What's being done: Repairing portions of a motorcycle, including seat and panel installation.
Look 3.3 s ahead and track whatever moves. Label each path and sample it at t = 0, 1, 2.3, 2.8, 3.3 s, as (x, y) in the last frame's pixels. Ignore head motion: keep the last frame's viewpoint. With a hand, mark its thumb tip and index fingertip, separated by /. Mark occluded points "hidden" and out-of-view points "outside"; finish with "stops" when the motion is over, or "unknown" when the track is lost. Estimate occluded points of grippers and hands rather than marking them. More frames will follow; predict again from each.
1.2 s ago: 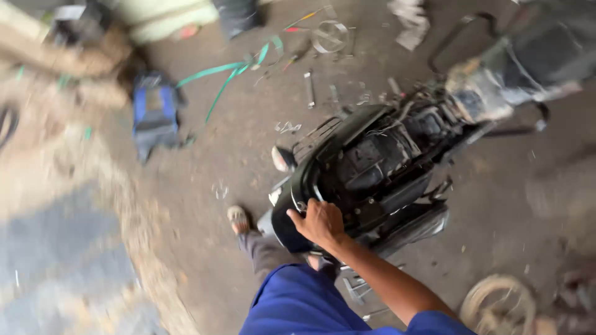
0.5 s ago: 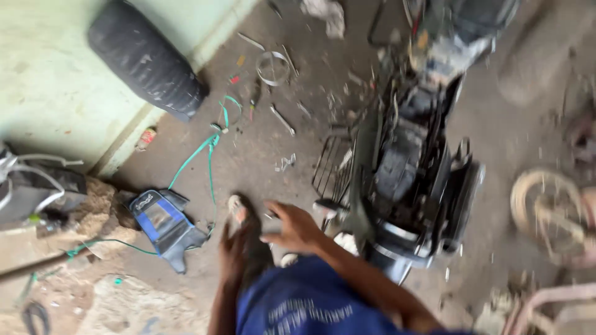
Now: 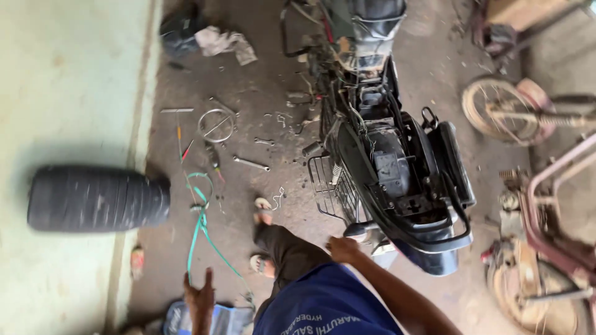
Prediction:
small steel spanner: (324, 272) (297, 236) (274, 156) (247, 108) (246, 95)
black motorcycle seat: (98, 198) (107, 203) (105, 209) stops
left hand: (209, 269)/(184, 272) (85, 209)/(31, 216) (197, 160)/(199, 158) (186, 223)/(184, 226) (197, 145)/(189, 149)
right hand: (328, 250)/(330, 247) (295, 241)/(302, 248) (278, 166)/(282, 164) (257, 131)/(259, 132) (265, 132)/(271, 129)

